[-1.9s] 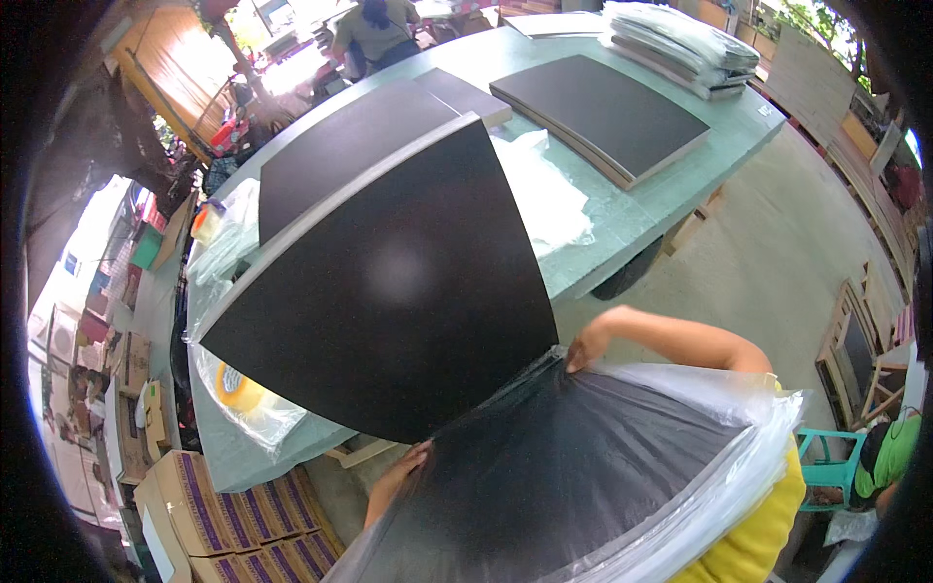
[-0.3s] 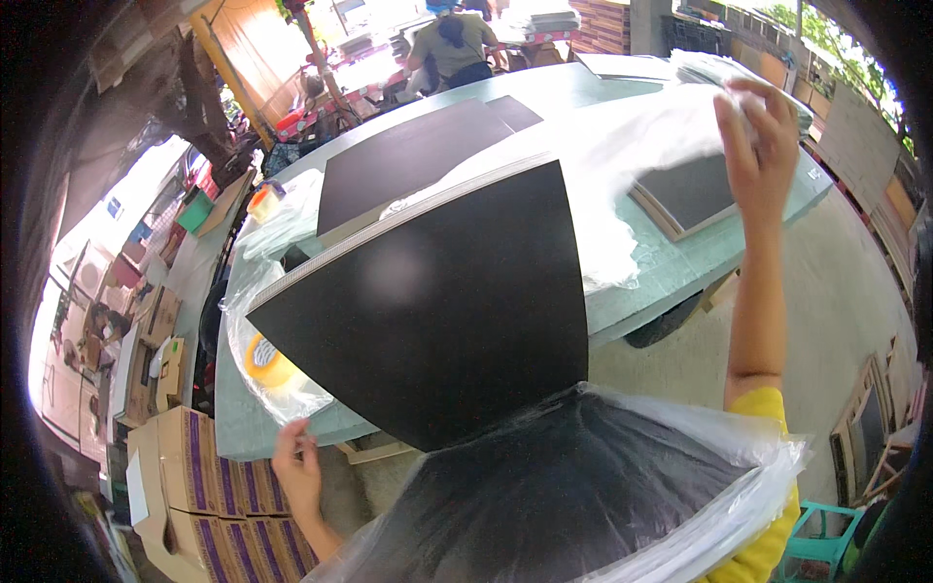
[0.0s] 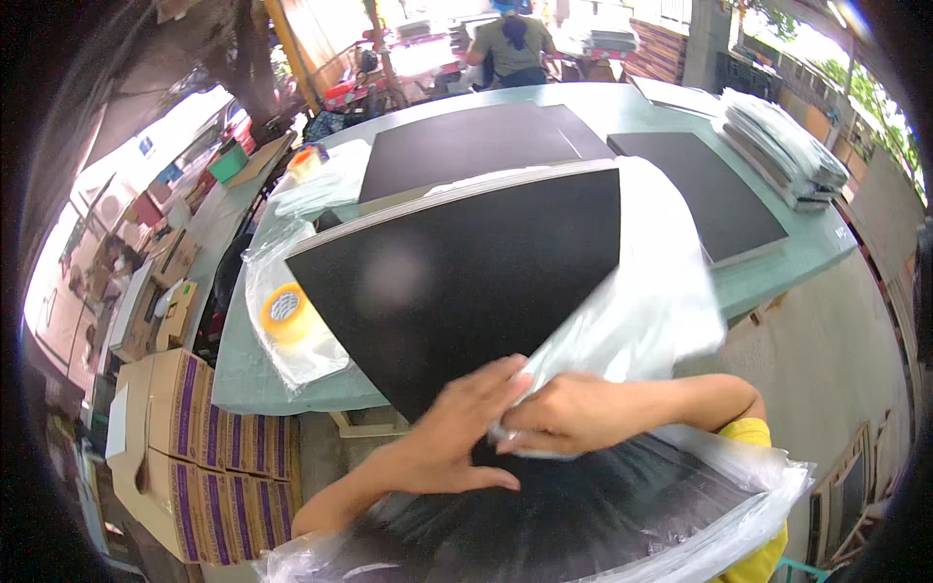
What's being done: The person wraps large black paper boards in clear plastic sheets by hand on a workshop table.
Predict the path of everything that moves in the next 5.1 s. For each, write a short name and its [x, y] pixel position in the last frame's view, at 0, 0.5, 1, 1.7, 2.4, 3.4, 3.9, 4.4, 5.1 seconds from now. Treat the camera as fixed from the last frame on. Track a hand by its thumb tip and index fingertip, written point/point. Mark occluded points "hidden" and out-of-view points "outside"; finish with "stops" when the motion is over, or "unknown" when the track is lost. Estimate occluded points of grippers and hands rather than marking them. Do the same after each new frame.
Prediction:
clear plastic bag: [641, 306] [448, 326] [418, 339] [454, 334] [487, 386] [489, 347] [474, 375] [498, 358] [486, 425]
clear plastic bag: hidden hidden hidden hidden [281, 404] [293, 395] [321, 425] [295, 372] [342, 378]
left hand: [507, 466]/[518, 394] [347, 335]/[365, 321] [316, 329]/[311, 321] [433, 372]/[438, 359] [353, 392]/[347, 384] [401, 383]/[396, 386] [381, 396]/[377, 400] [508, 434]/[506, 411] [403, 451]/[423, 435]
right hand: [522, 453]/[530, 436] [581, 225]/[499, 264] [514, 293]/[496, 302] [528, 309]/[516, 317] [515, 348]/[515, 356] [556, 293]/[551, 315] [551, 296]/[553, 327] [564, 305]/[540, 277] [608, 444]/[596, 441]

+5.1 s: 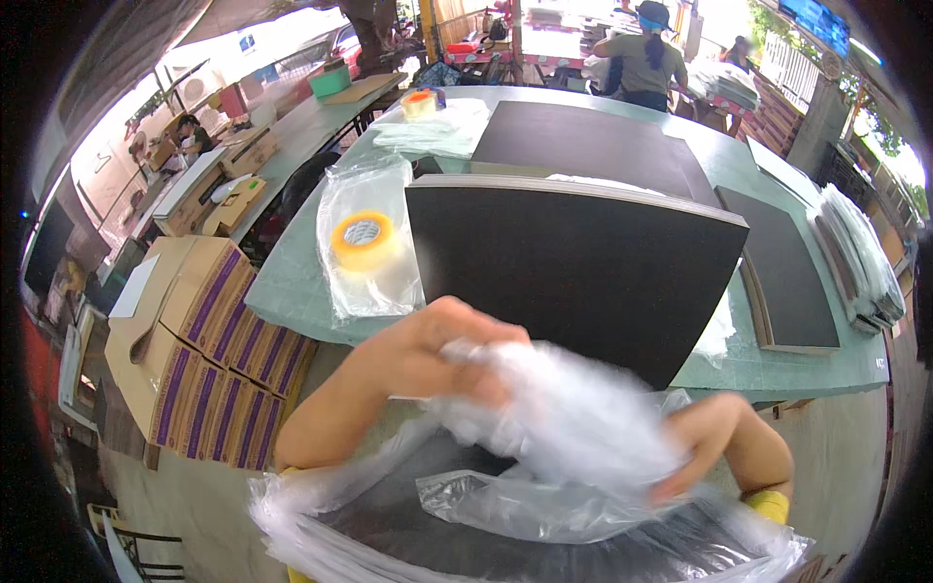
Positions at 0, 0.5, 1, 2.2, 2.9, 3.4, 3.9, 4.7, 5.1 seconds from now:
large black and white paper board: [569, 277] [569, 277] [569, 277] [561, 357] [586, 366] [593, 518] [547, 518] stops
clear plastic bag: [569, 423] [637, 376] [592, 340] [561, 300] [609, 373] [594, 518] [554, 501] [549, 510] [549, 510]
clear plastic bag: [429, 322] [455, 336] [370, 275] [379, 346] [386, 360] [402, 399] [393, 363] [539, 347] [587, 383]
left hand: [508, 427]/[527, 416] [492, 476]/[491, 467] [433, 386]/[428, 381] [369, 286]/[373, 261] [454, 426]/[454, 421] [433, 518]/[471, 510] [518, 410]/[518, 395] [513, 310]/[511, 291] [573, 392]/[569, 326]
right hand: [657, 480]/[643, 473] [729, 323]/[715, 307] [711, 375]/[705, 356] [790, 325]/[791, 298] [674, 454]/[673, 446] [753, 480]/[708, 486] [588, 454]/[579, 429] [644, 369]/[633, 356] [644, 362]/[597, 357]

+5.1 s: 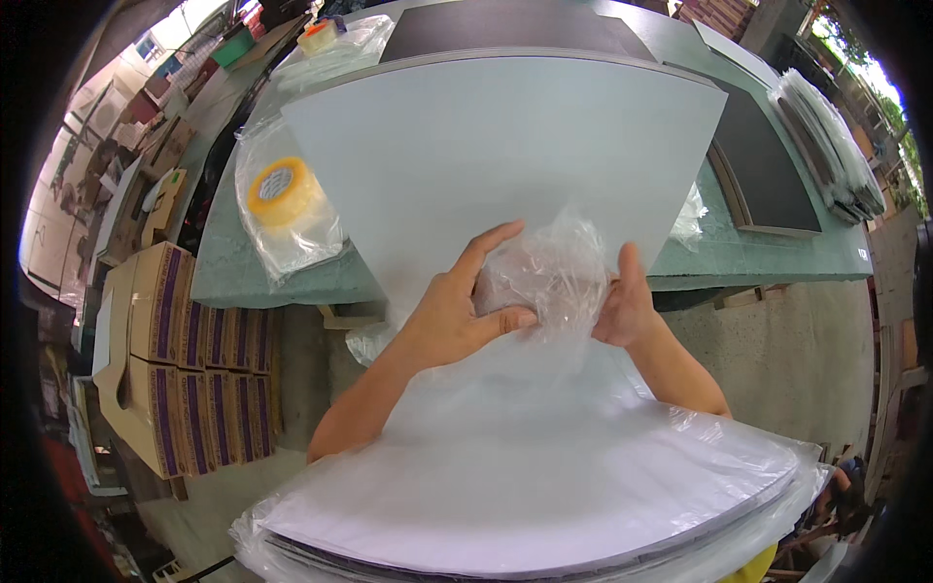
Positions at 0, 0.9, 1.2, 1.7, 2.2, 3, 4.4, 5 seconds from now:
clear plastic bag: [539, 291] [498, 274] [507, 293] [415, 278] [495, 323] [504, 276] [602, 324] [550, 224]
clear plastic bag: hidden hidden hidden hidden hidden hidden [387, 339] [318, 265]
left hand: [524, 305]/[502, 226] [373, 229]/[375, 222] [467, 279]/[467, 282] [343, 220]/[348, 226] [538, 321]/[525, 320] [371, 273]/[375, 268] [425, 411]/[431, 396] [378, 321]/[363, 303]
right hand: [604, 255]/[546, 257] [664, 215]/[659, 222] [571, 286]/[580, 292] [650, 245]/[637, 265] [554, 292]/[556, 305] [671, 221]/[659, 214] [672, 308]/[671, 288] [722, 198]/[704, 179]

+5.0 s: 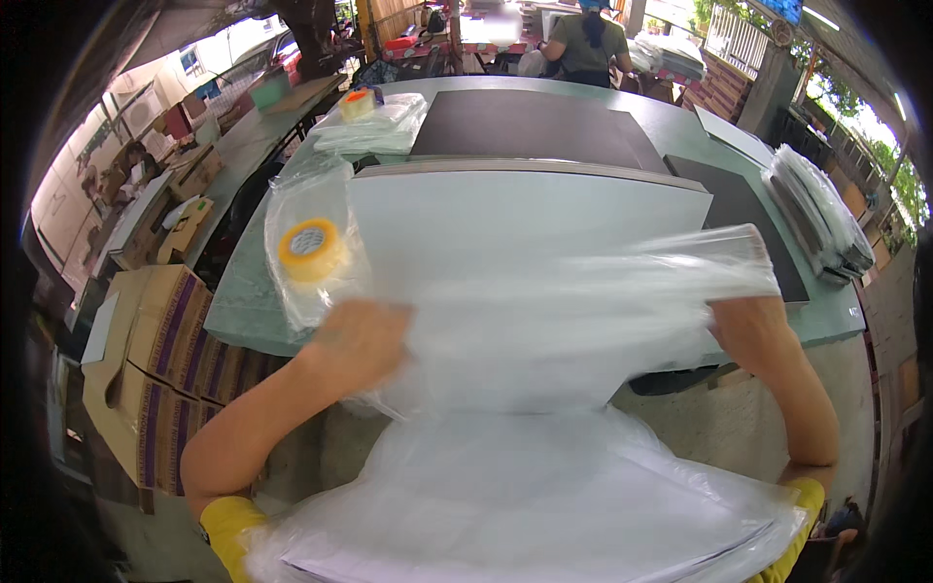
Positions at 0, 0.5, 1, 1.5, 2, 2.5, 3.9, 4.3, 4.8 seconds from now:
large black and white paper board: [525, 270] [525, 270] [525, 270] [566, 290] [572, 324] [530, 449] [514, 532] stops
clear plastic bag: [569, 313] [517, 352] [515, 264] [570, 231] [618, 290] [542, 445] [515, 531] [504, 511] [519, 531]
clear plastic bag: [361, 319] [328, 268] [340, 350] [348, 322] [323, 355] [357, 362] hidden [370, 410] [388, 395]
left hand: [410, 378]/[398, 360] [367, 347]/[360, 342] [304, 247]/[317, 201] [312, 228]/[347, 172] [279, 266]/[283, 248] [350, 396]/[372, 416] [410, 387]/[408, 380] [369, 362]/[375, 355] [461, 411]/[457, 408]
right hand: [713, 293]/[699, 278] [685, 404]/[673, 395] [734, 264]/[709, 210] [754, 255]/[743, 208] [749, 310]/[738, 273] [645, 392]/[629, 407] [683, 356]/[666, 366] [717, 504]/[673, 492] [581, 434]/[585, 422]

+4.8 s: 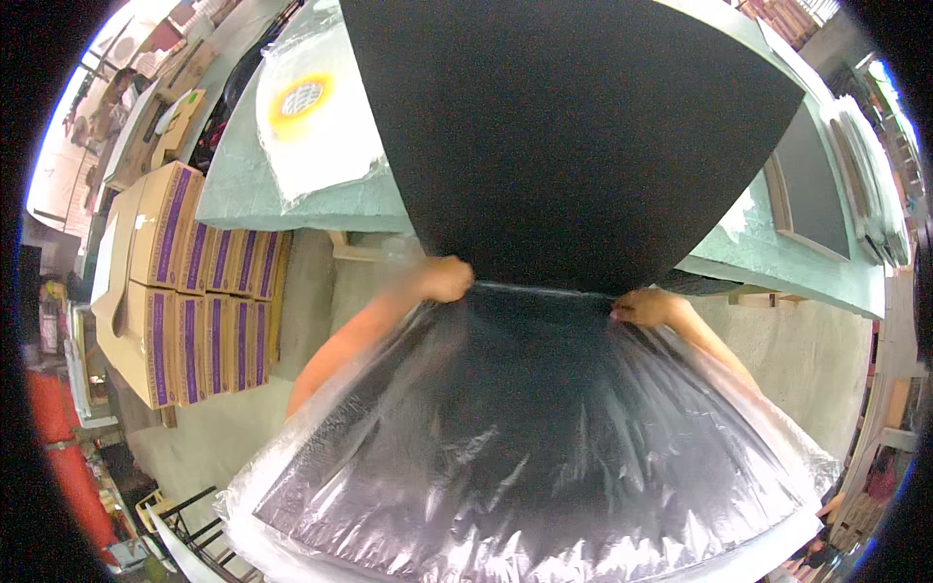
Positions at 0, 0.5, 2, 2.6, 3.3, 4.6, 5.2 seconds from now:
clear plastic bag: [391, 270] [525, 251] [501, 176] [575, 290] [596, 301] [574, 278] [623, 189]
left hand: [474, 286]/[469, 282] [561, 235]/[560, 220] [345, 148]/[311, 150] [583, 224]/[574, 236] [497, 335]/[514, 316] [372, 249]/[380, 223] [395, 260]/[399, 249]
right hand: [607, 323]/[611, 308] [596, 205]/[591, 195] [633, 243]/[628, 263] [599, 315]/[572, 292] [697, 328]/[668, 322] [744, 367]/[730, 326] [753, 240]/[751, 223]

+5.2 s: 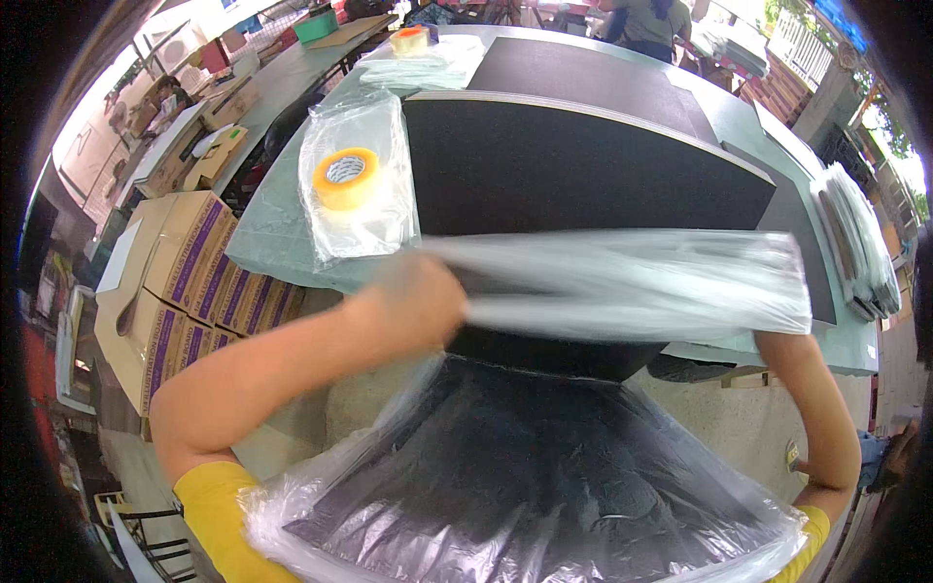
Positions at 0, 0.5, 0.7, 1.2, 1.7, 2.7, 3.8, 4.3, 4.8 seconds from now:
large black and white paper board: [569, 219] [569, 219] [569, 219] [569, 238] [573, 243] [544, 322] [526, 481] [562, 454] [562, 454]
clear plastic bag: [612, 284] [552, 245] [572, 185] [575, 229] [589, 203] [555, 261] [523, 481] [569, 460] [534, 438]
left hand: [420, 331]/[424, 322] [351, 208]/[339, 197] [342, 167]/[359, 119] [387, 168]/[409, 110] [384, 161]/[411, 109] [325, 233]/[344, 164] [450, 349]/[448, 348] [359, 358]/[377, 336] [477, 372]/[475, 363]
right hand: [727, 320]/[727, 306] [783, 258]/[773, 218] [792, 229]/[772, 162] [809, 291]/[795, 242] [795, 242]/[783, 189] [824, 333]/[830, 318] [627, 374]/[627, 374] [701, 378]/[675, 376] [605, 395]/[601, 388]

